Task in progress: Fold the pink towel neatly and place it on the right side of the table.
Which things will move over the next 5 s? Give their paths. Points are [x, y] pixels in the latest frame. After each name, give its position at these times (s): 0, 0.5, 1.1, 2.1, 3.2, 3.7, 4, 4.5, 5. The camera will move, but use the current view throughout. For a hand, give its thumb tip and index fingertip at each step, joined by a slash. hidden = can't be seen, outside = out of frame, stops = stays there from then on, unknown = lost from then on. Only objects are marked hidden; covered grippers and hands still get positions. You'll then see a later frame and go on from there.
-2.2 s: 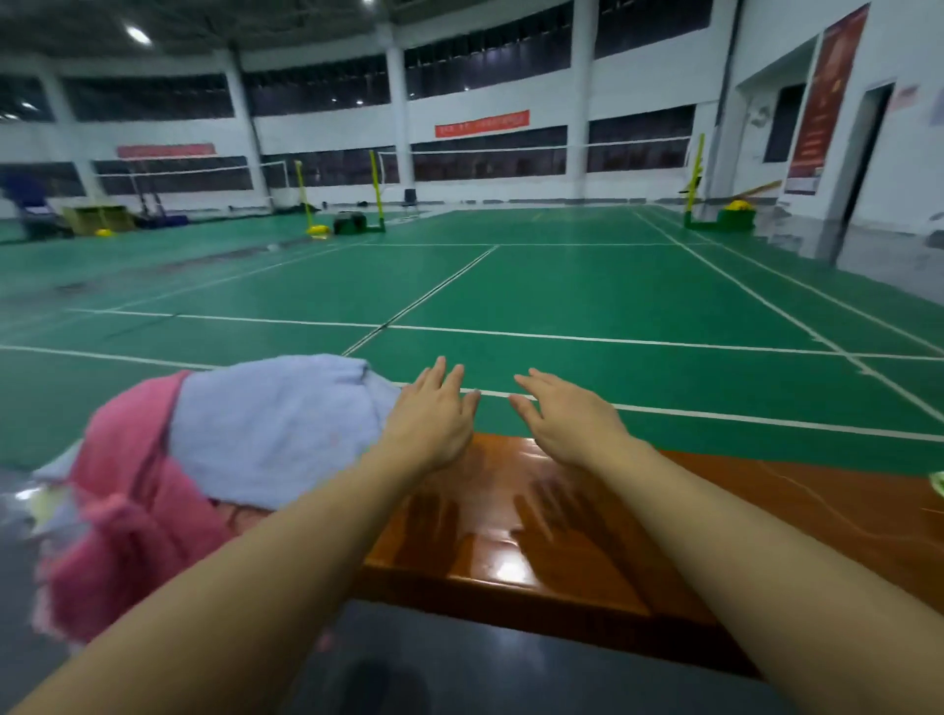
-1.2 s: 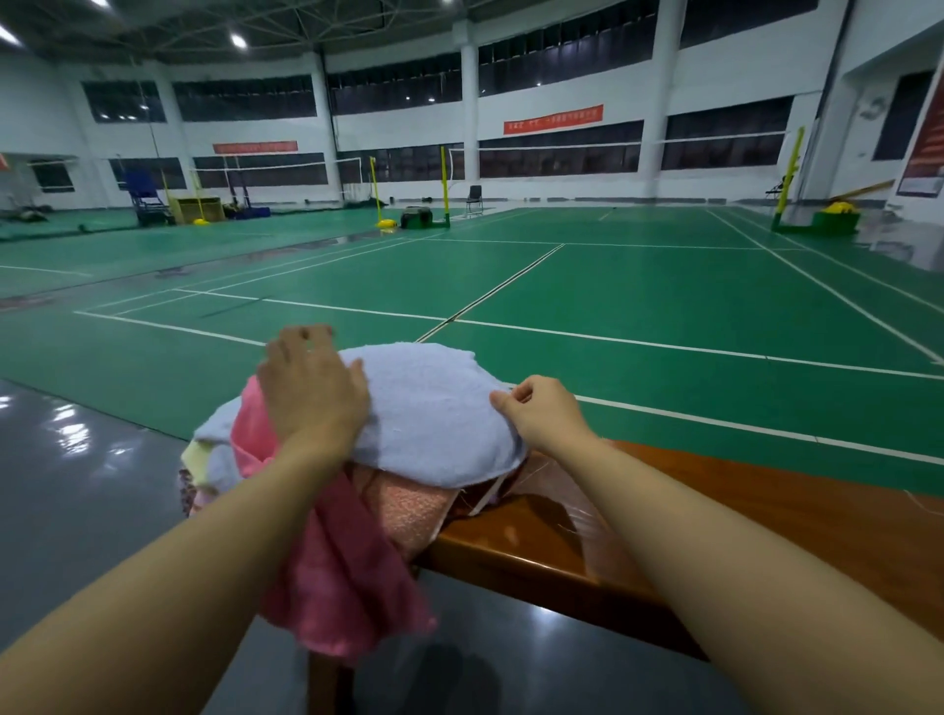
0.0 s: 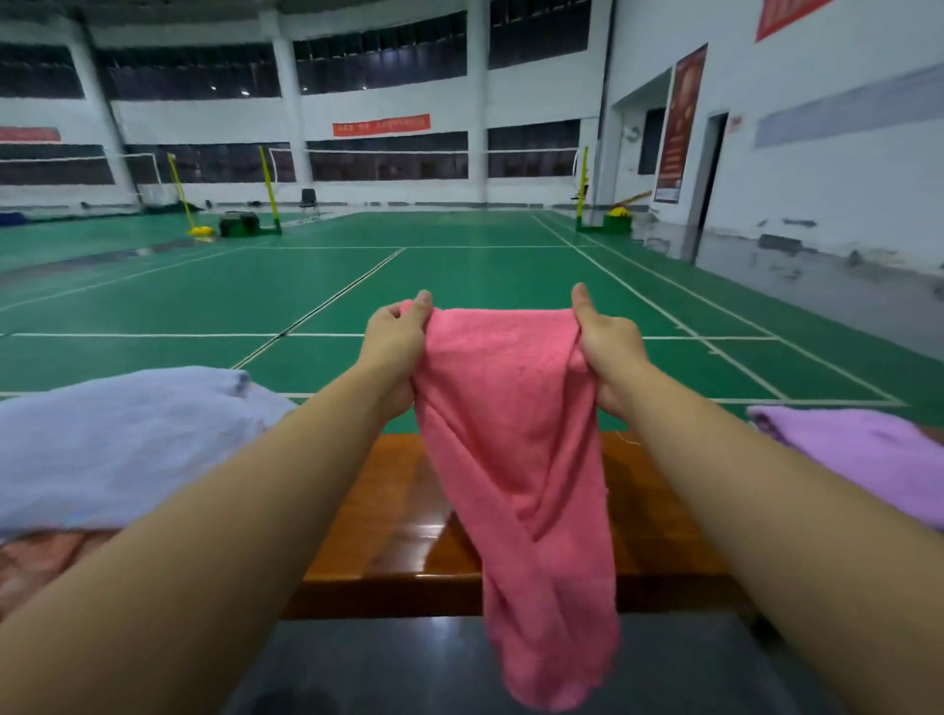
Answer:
pink towel: [524, 464] [587, 490] [563, 465] [562, 430] [653, 99] [588, 459] [534, 455] [531, 469] [541, 489]
left hand: [429, 295]/[435, 317] [538, 297]/[558, 338] [450, 313]/[411, 341] [382, 344]/[351, 373] [300, 85]/[256, 129] [386, 290]/[345, 304] [397, 388]/[365, 398] [426, 418]/[407, 424] [468, 511]/[455, 515]
right hand: [572, 285]/[565, 334] [571, 294]/[538, 352] [559, 369]/[564, 400] [639, 310]/[670, 339] [823, 104]/[874, 148] [726, 296]/[791, 304] [649, 389]/[700, 394] [648, 398]/[658, 409] [579, 538]/[581, 525]

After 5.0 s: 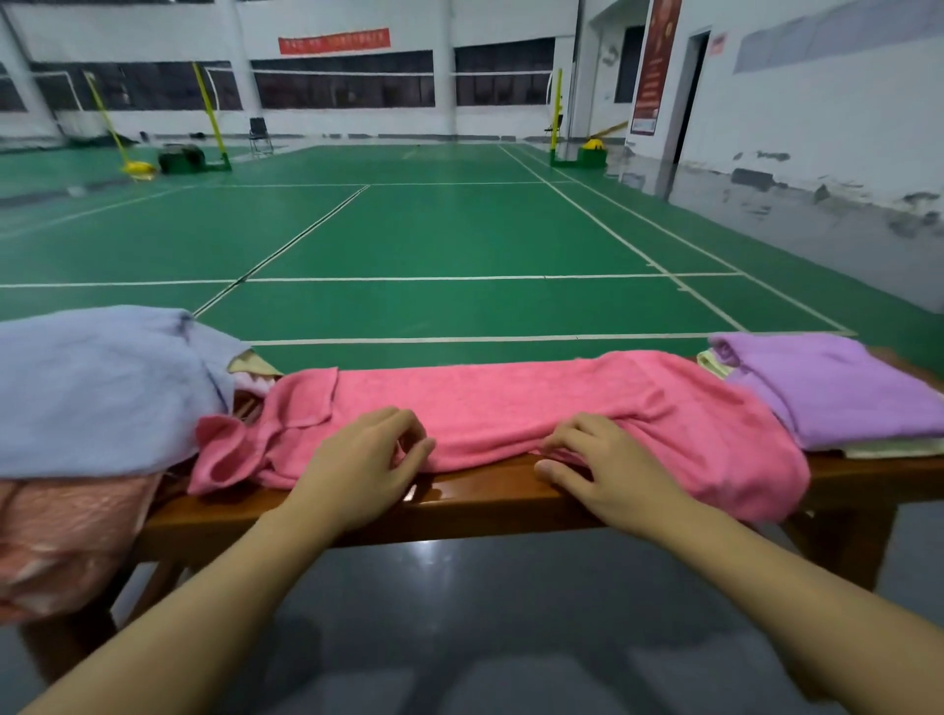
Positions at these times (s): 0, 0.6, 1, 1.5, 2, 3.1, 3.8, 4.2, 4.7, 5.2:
pink towel: [494, 413] [480, 430] [489, 466] [481, 472] [476, 471] [485, 458] [472, 443] [495, 438] [486, 435] [485, 433]
left hand: [429, 443]/[417, 448] [317, 466]/[306, 456] [309, 450]/[258, 491] [308, 444]/[286, 421] [253, 434]/[234, 450] [326, 358]/[310, 346] [712, 425]/[713, 425] [738, 441]/[709, 438] [703, 430]/[698, 433] [714, 430]/[693, 439]
right hand: [539, 463]/[542, 452] [571, 472]/[571, 472] [575, 498]/[574, 518] [574, 445]/[569, 441] [572, 434]/[568, 436] [523, 421]/[545, 386] [739, 384]/[734, 407] [766, 363]/[720, 391] [666, 361]/[689, 371] [649, 344]/[679, 366]

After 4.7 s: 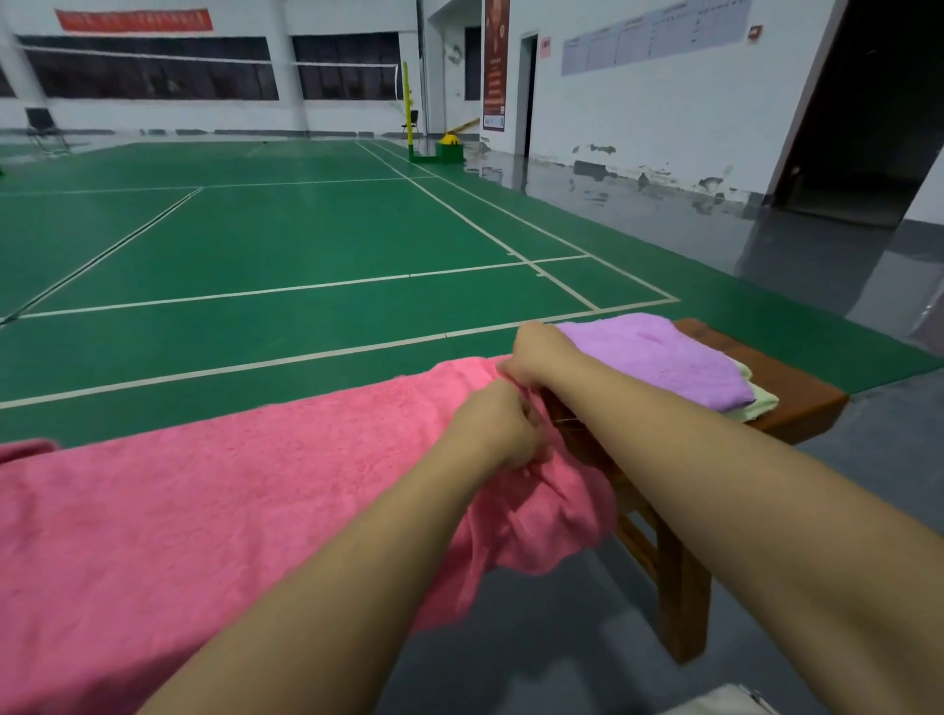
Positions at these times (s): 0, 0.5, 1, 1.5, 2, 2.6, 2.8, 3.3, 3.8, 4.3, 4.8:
pink towel: [288, 501] [284, 500] [252, 517] [267, 510] [208, 535] [147, 589] [132, 603] [53, 628] [176, 577] [157, 572] [168, 514]
left hand: [539, 443]/[535, 448] [552, 440]/[530, 456] [495, 389]/[533, 390] [554, 385]/[563, 407] [448, 335]/[468, 380] outside/[56, 536] outside outside outside outside outside
right hand: [501, 365]/[524, 373] [481, 348]/[514, 369] [501, 304]/[505, 293] [536, 293]/[561, 274] [453, 283]/[467, 265] [35, 478]/[59, 461] [9, 475]/[37, 464] outside/[6, 410] [277, 459]/[359, 469] [304, 406]/[342, 454] [344, 352]/[349, 360]

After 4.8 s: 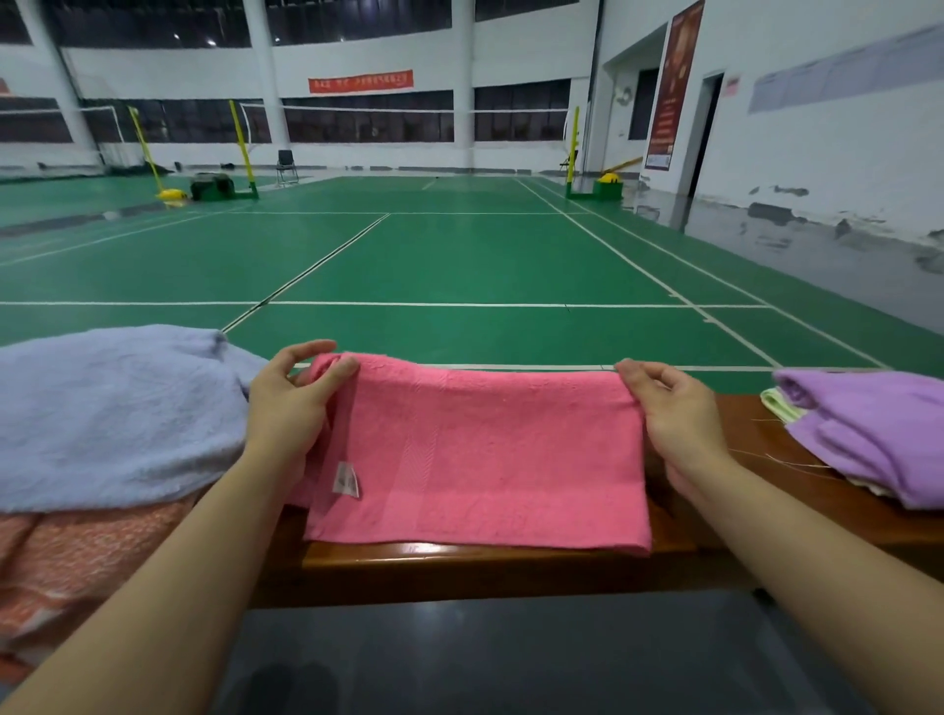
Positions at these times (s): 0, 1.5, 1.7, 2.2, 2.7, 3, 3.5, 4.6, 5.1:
pink towel: [479, 457] [538, 496] [549, 499] [545, 491] [555, 438] [584, 387] [559, 415] [557, 461] [574, 449]
left hand: [352, 357]/[335, 346] [506, 458]/[478, 427] [497, 443]/[484, 404] [496, 434]/[475, 448] [474, 339]/[446, 318] [489, 326]/[443, 249] [497, 367]/[478, 291] [530, 422]/[493, 405] [535, 423]/[487, 420]
right hand: [621, 359]/[618, 367] [549, 454]/[565, 461] [561, 433]/[583, 453] [547, 446]/[590, 465] [577, 369]/[574, 372] [578, 351]/[606, 308] [561, 382]/[601, 331] [557, 426]/[597, 429] [568, 418]/[584, 414]

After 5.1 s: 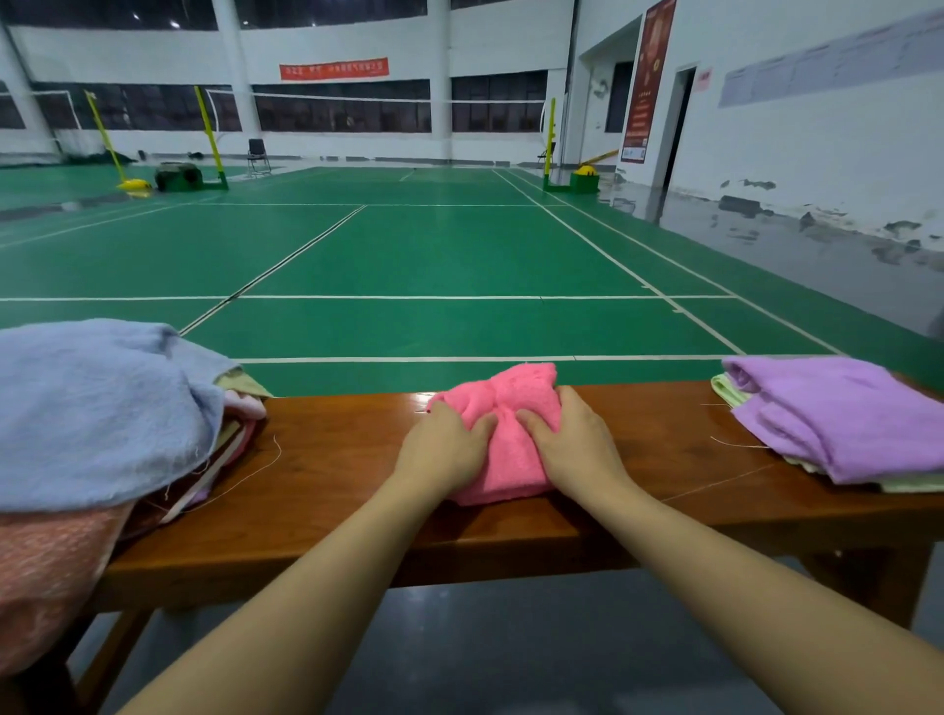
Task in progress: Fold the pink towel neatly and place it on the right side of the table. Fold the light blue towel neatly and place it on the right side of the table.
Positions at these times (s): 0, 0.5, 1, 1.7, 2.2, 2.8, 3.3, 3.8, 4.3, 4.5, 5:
pink towel: [504, 435] [719, 360] [856, 354] [816, 410] [855, 395] stops
light blue towel: [100, 413] [100, 413] [100, 413] [100, 413] [100, 413] outside outside [263, 402] [493, 458] [491, 470] [491, 493]
left hand: [490, 412]/[445, 411] [698, 329]/[681, 335] [842, 318]/[841, 330] [824, 371]/[783, 350] [463, 333]/[436, 303] [118, 399]/[113, 373] [158, 385]/[140, 338] [317, 395]/[304, 412] [460, 425]/[420, 404] [450, 448]/[422, 410] [398, 439]/[381, 412]
right hand: [521, 407]/[538, 403] [762, 302]/[792, 309] [909, 310]/[937, 308] [843, 351]/[832, 337] [497, 326]/[497, 298] [148, 373]/[199, 405] [199, 307]/[208, 331] [492, 295]/[509, 313] [672, 429]/[707, 445] [559, 388]/[567, 386] [579, 383]/[603, 397]

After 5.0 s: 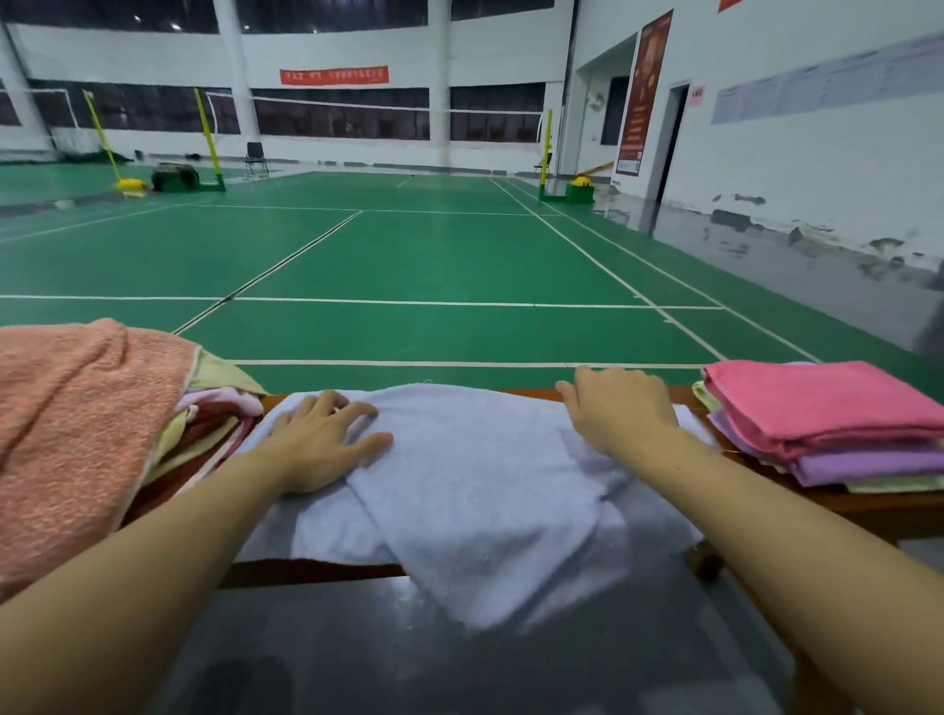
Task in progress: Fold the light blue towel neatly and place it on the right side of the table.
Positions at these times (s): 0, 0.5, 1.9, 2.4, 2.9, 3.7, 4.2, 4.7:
light blue towel: [479, 486] [476, 483] [437, 466] [447, 468] [460, 465] [449, 458] [428, 459] [407, 452]
left hand: [392, 435]/[376, 410] [388, 426]/[359, 395] [649, 454]/[640, 454] [674, 467]/[660, 461] [730, 456]/[722, 455] [645, 407]/[671, 409] [615, 404]/[628, 383] [632, 390]/[622, 425]
right hand: [565, 384]/[589, 399] [569, 396]/[583, 430] [629, 370]/[627, 372] [631, 389]/[652, 406] [646, 376]/[649, 373] [658, 349]/[664, 337] [662, 344]/[667, 334] [646, 342]/[659, 329]

